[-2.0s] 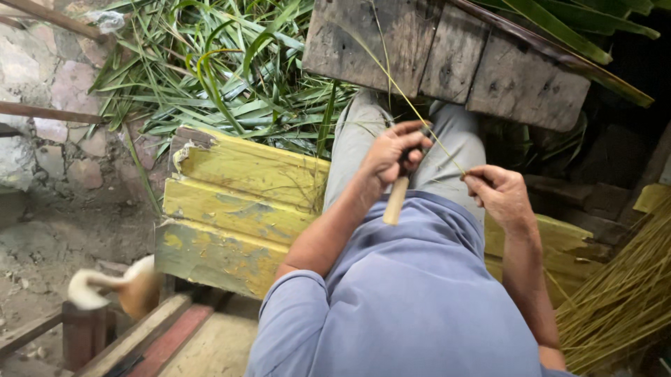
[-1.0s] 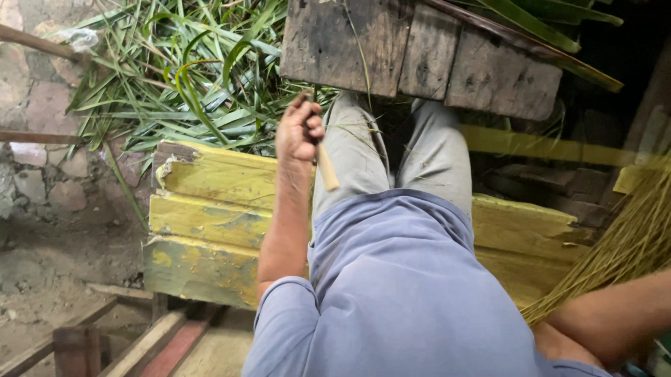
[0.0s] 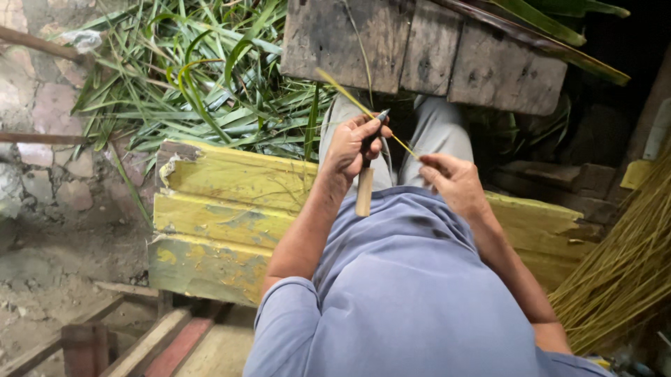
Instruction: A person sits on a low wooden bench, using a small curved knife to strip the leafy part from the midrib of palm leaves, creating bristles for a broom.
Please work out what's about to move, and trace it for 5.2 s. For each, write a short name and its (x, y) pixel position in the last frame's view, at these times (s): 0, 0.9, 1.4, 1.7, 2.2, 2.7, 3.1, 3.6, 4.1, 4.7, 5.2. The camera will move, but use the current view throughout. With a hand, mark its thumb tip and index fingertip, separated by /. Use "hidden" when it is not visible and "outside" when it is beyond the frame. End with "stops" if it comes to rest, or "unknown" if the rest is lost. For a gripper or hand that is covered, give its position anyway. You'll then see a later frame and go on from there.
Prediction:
small knife with wooden handle: (367, 165) (357, 161) (333, 149) (325, 142) (393, 190) (385, 187) (360, 162) (353, 167) (381, 185) (350, 157) (383, 178)
thin yellow palm midrib: (404, 145) (402, 148) (397, 150) (431, 117) (413, 117) (409, 138) (406, 153) (419, 128) (406, 137) (422, 126) (411, 136)
left hand: (379, 121)/(382, 117) (371, 120)/(374, 107) (343, 108)/(344, 102) (327, 94)/(330, 90) (422, 155)/(429, 141) (410, 155)/(415, 143) (374, 120)/(372, 111) (371, 123)/(364, 111) (403, 144)/(406, 131) (362, 112)/(357, 100) (406, 140)/(409, 130)
right hand: (421, 169)/(420, 158) (434, 186)/(430, 182) (445, 191)/(441, 186) (469, 179)/(465, 176) (449, 171)/(443, 169) (443, 188)/(438, 185) (449, 203)/(444, 201) (456, 185)/(452, 182) (444, 186)/(441, 183) (460, 185)/(456, 185) (450, 187)/(445, 186)

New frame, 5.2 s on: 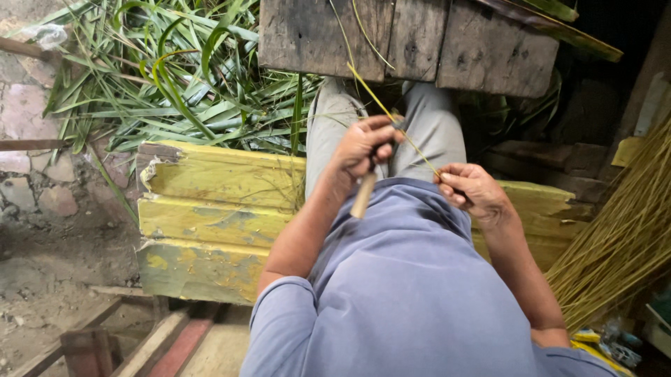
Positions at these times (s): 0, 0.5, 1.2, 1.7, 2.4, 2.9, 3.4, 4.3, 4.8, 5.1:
small knife with wooden handle: (372, 171) (316, 136) (304, 127) (306, 143) (330, 148) (333, 147) (332, 146) (342, 141) (355, 148) (383, 169)
thin yellow palm midrib: (398, 126) (439, 180) (589, 286) hidden hidden hidden hidden hidden hidden hidden
green palm leaf with midrib: (556, 8) (556, 8) (556, 8) (556, 8) (556, 8) outside (422, 8) (336, 91) (373, 75) (383, 77)
left hand: (394, 131)/(396, 120) (318, 102)/(321, 92) (314, 88)/(310, 88) (313, 103)/(309, 101) (328, 110)/(320, 110) (332, 111)/(328, 112) (331, 111)/(327, 110) (340, 103)/(325, 83) (358, 105)/(353, 94) (401, 132)/(403, 123)
right hand: (441, 176)/(436, 176) (488, 222)/(481, 223) (622, 269)/(623, 279) (601, 285)/(595, 291) outside outside unknown

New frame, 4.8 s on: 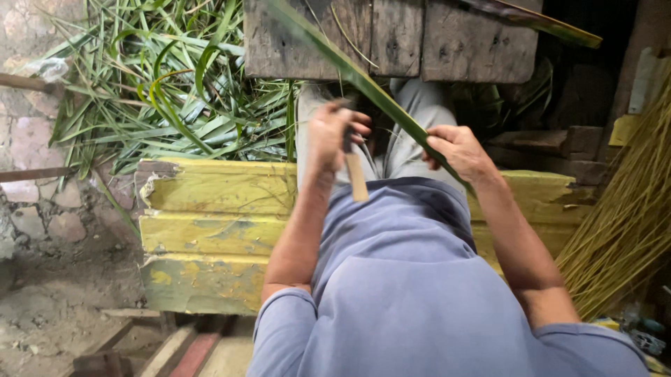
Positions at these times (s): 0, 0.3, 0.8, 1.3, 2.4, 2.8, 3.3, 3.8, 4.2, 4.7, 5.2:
small knife with wooden handle: (350, 154) (380, 173) (380, 174) (379, 174) (329, 141) (321, 146) (325, 154) (245, 146) (307, 154) (230, 132) (327, 156)
green palm leaf with midrib: (362, 82) (372, 82) (371, 82) (369, 80) (321, 97) (312, 102) (327, 117) (337, 125) (388, 79) (336, 126) (382, 80)
left hand: (350, 112)/(344, 102) (394, 134)/(396, 125) (396, 136)/(399, 127) (395, 135)/(398, 129) (330, 106)/(322, 101) (316, 110)/(307, 108) (320, 115)/(311, 115) (230, 125)/(224, 124) (297, 114)/(290, 114) (202, 102)/(200, 105) (316, 115)/(315, 122)
right hand: (427, 142)/(420, 142) (413, 133)/(406, 133) (410, 133)/(404, 133) (412, 135)/(404, 135) (454, 173)/(442, 167) (451, 171)/(453, 151) (356, 131)/(354, 133) (417, 134)/(414, 140) (409, 104)/(400, 99) (435, 149)/(436, 157) (419, 121)/(418, 112)

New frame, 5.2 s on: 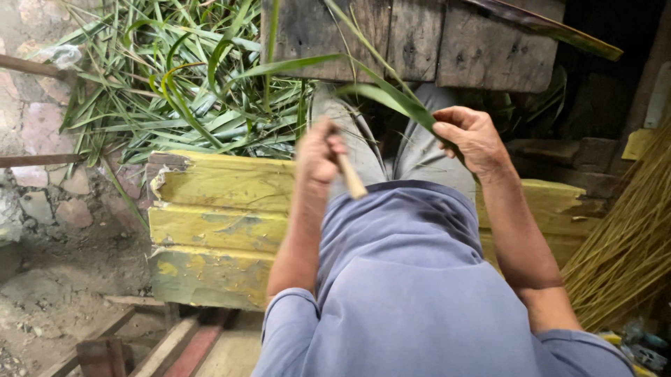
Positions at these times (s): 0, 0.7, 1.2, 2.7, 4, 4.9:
small knife with wooden handle: (340, 157) (390, 158) (301, 136) (373, 192) (376, 181) (384, 193)
green palm leaf with midrib: (398, 84) (354, 93) (522, 119) (375, 83) (366, 87) (369, 89)
left hand: (331, 117)/(329, 123) (401, 119)/(390, 126) (284, 102)/(285, 110) (399, 150)/(405, 139) (395, 135)/(396, 121) (412, 156)/(416, 142)
right hand: (433, 127)/(433, 118) (405, 130)/(407, 123) (588, 86)/(584, 90) (428, 152)/(419, 159) (424, 159)/(421, 157) (430, 154)/(422, 154)

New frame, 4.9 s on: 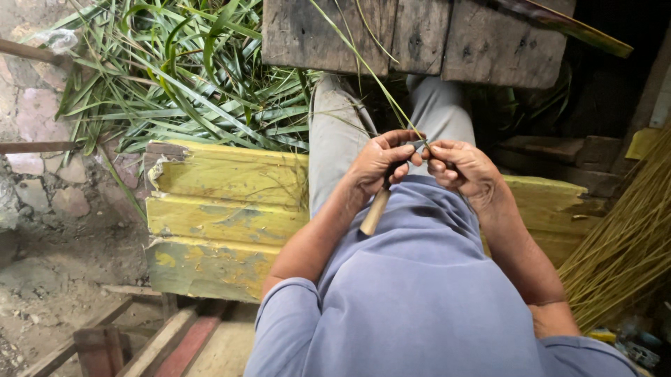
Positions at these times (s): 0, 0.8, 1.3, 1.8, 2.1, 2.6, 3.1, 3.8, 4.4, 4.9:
small knife with wooden handle: (385, 186) (367, 157) (350, 129) (366, 142) (373, 149) (371, 149) (373, 143) (270, 111) (376, 180) (358, 153)
green palm leaf with midrib: (372, 79) (370, 81) (370, 92) (385, 99) (381, 88) (376, 86) (379, 88) (389, 112) (351, 73) (354, 83)
left hand: (414, 149)/(418, 134) (383, 111)/(384, 100) (357, 85)/(355, 73) (372, 97)/(369, 81) (386, 103)/(387, 91) (383, 106)/(385, 89) (380, 100)/(378, 88) (267, 85)/(261, 71) (399, 141)/(402, 126) (368, 107)/(370, 95)
right hand: (432, 147)/(424, 148) (437, 164)/(429, 168) (448, 185)/(441, 189) (439, 164)/(429, 160) (431, 157)/(427, 151) (436, 158)/(430, 153) (442, 165)/(437, 160) (451, 168)/(443, 167) (420, 148)/(415, 142) (433, 166)/(429, 160)

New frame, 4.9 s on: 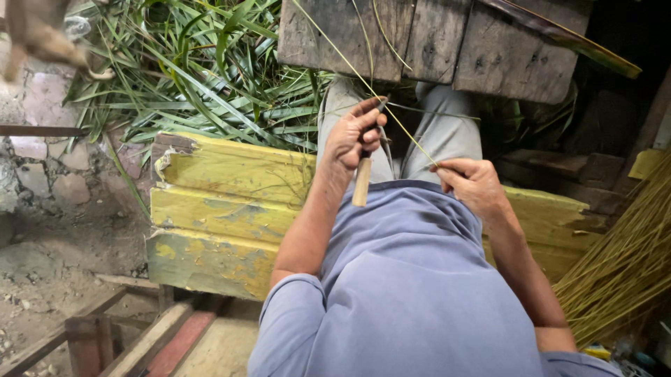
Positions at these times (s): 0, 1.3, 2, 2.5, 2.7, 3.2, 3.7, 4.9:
small knife with wooden handle: (366, 155) (388, 179) (356, 135) (380, 155) (377, 155) (370, 149) (316, 119) (378, 172)
green palm leaf with midrib: (367, 86) (383, 74) (374, 93) (395, 108) (377, 92) (376, 86) (382, 123) (365, 87)
left hand: (379, 111)/(382, 99) (417, 140)/(422, 125) (366, 91)/(365, 83) (391, 109)/(387, 100) (389, 112)/(384, 104) (384, 106)/(382, 95) (315, 74)/(303, 67) (393, 128)/(394, 116)
right hand: (440, 172)/(436, 166) (440, 145)/(434, 143) (470, 195)/(464, 188) (455, 181)/(448, 171) (436, 161)/(431, 153) (440, 166)/(435, 159) (467, 191)/(459, 187) (441, 167)/(437, 159)

